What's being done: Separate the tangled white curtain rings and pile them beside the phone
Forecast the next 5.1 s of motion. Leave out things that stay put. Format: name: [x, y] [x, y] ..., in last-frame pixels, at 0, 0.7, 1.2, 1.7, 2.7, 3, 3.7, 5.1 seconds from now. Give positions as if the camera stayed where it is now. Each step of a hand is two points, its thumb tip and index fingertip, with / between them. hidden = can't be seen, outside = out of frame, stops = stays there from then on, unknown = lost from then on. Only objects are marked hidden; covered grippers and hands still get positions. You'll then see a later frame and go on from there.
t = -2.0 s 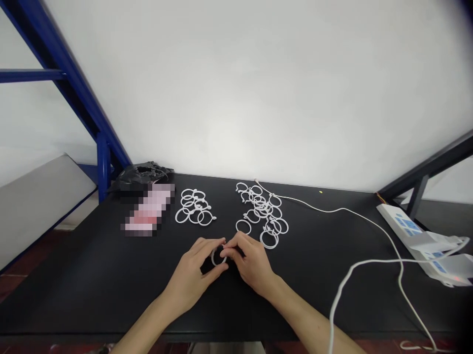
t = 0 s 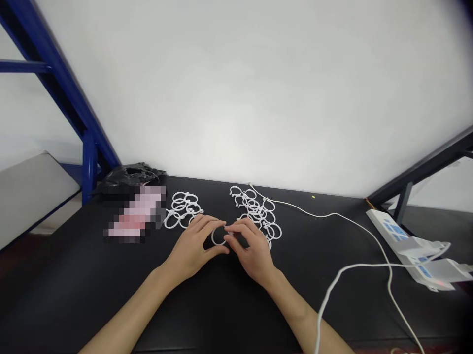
white curtain ring: hidden hidden hidden hidden hidden hidden [230, 222] [229, 242]
left hand: [226, 245]/[225, 225] [227, 248]/[231, 229] [172, 205]/[173, 194] [174, 203]/[177, 192] [221, 231]/[225, 214] [221, 233]/[223, 215] [216, 223]/[213, 224] [194, 216]/[193, 199]
right hand: [227, 235]/[224, 230] [233, 233]/[228, 240] [231, 232]/[227, 230] [232, 222]/[233, 216] [228, 227]/[217, 230] [225, 224]/[221, 220] [234, 215]/[232, 218] [233, 232]/[232, 233]

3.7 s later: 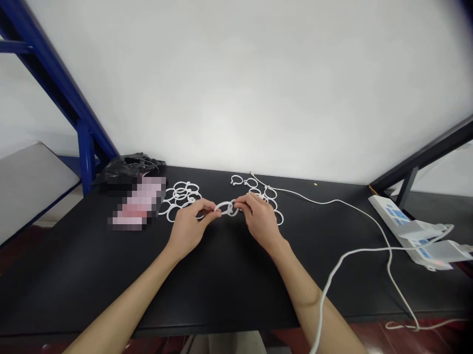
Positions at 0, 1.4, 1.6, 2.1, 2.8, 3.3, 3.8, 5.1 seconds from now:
white curtain ring: [233, 208] [233, 229] [232, 219] [216, 210] [211, 207] [208, 202] [208, 202] hidden
left hand: [219, 211]/[216, 211] [197, 205]/[195, 189] [208, 209]/[211, 192] [215, 204]/[214, 208] [214, 210]/[213, 195] [208, 207]/[208, 191] [225, 222]/[224, 201] [201, 194]/[199, 187]
right hand: [237, 202]/[235, 205] [236, 220]/[236, 221] [236, 209]/[233, 210] [221, 220]/[221, 209] [227, 211]/[230, 196] [235, 206]/[234, 205] [231, 202]/[229, 204] [242, 208]/[244, 203]

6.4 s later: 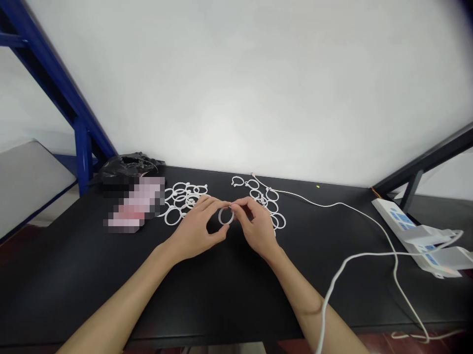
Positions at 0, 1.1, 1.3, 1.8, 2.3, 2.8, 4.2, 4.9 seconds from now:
left hand: [224, 223]/[229, 206] [184, 194]/[184, 176] [188, 195]/[193, 178] [225, 218]/[227, 204] [222, 224]/[229, 208] [219, 219]/[224, 201] [170, 224]/[171, 203] [214, 229]/[216, 211]
right hand: [234, 205]/[231, 206] [246, 203]/[253, 198] [244, 210]/[249, 212] [226, 213]/[228, 202] [232, 204]/[229, 204] [227, 206]/[228, 207] [253, 201]/[253, 202] [215, 226]/[216, 221]

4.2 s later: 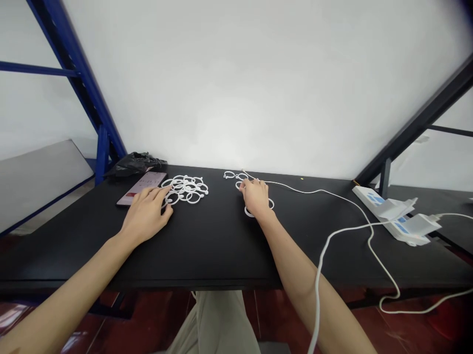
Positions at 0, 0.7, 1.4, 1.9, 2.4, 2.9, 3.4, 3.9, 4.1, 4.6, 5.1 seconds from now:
white curtain ring: [229, 174] [229, 174] [229, 174] [224, 173] [212, 198] [206, 209] [197, 212] hidden hidden hidden hidden
left hand: [170, 202]/[171, 187] [207, 204]/[209, 191] [185, 201]/[184, 191] [181, 205]/[180, 196] [182, 206]/[180, 192] [186, 205]/[179, 193] [201, 218]/[199, 207] [186, 202]/[181, 191] [185, 202]/[182, 192] [186, 204]/[183, 191] [189, 205]/[188, 191]
right hand: [242, 187]/[242, 188] [208, 200]/[208, 195] [226, 185]/[228, 181] [227, 180]/[221, 178] [215, 194]/[213, 192] [208, 203]/[208, 204] [201, 205]/[199, 210] [228, 192]/[231, 184] [237, 193]/[243, 187] [242, 196]/[240, 195] [243, 191]/[243, 192]

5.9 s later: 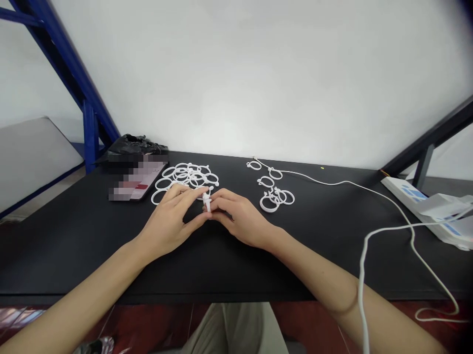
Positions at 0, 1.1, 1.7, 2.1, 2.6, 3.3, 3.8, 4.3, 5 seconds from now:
white curtain ring: [266, 182] [266, 182] [266, 182] [257, 179] [246, 177] [233, 198] [219, 193] hidden hidden
white curtain ring: [254, 165] [254, 165] [254, 165] [254, 165] [254, 165] [254, 165] [254, 165] [254, 165] [241, 176]
left hand: [206, 211]/[209, 188] [209, 216]/[209, 200] [208, 214]/[207, 199] [209, 194]/[207, 176] [218, 193]/[216, 173] [230, 206]/[230, 190] [218, 201]/[221, 184] [206, 198]/[209, 184] [210, 201]/[216, 179]
right hand: [210, 213]/[207, 218] [211, 206]/[210, 206] [211, 202]/[213, 202] [256, 181]/[257, 180] [244, 175]/[236, 172] [228, 191]/[227, 194] [233, 185]/[230, 179] [255, 182]/[261, 176] [243, 181]/[236, 170]

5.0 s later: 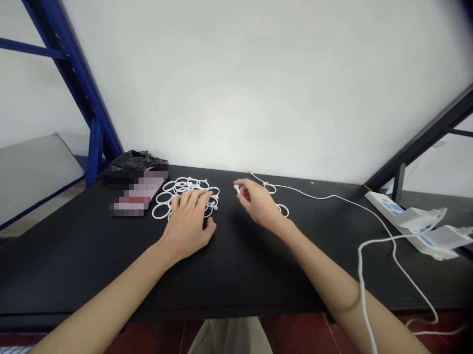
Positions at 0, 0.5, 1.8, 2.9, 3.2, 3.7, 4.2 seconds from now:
white curtain ring: [238, 190] [222, 214] hidden hidden hidden hidden hidden
white curtain ring: [271, 189] [271, 189] [266, 185] [232, 199] [219, 223] [220, 228] hidden
left hand: [209, 214]/[215, 193] [230, 221]/[227, 200] [196, 220]/[201, 204] [208, 223]/[210, 204] [222, 229]/[220, 212] [224, 233]/[219, 225] [189, 196]/[182, 184]
right hand: [240, 195]/[234, 185] [230, 214]/[234, 212] [258, 192]/[259, 195] [234, 201]/[236, 196] [224, 222]/[225, 221] [223, 219]/[222, 226] [256, 192]/[260, 188]

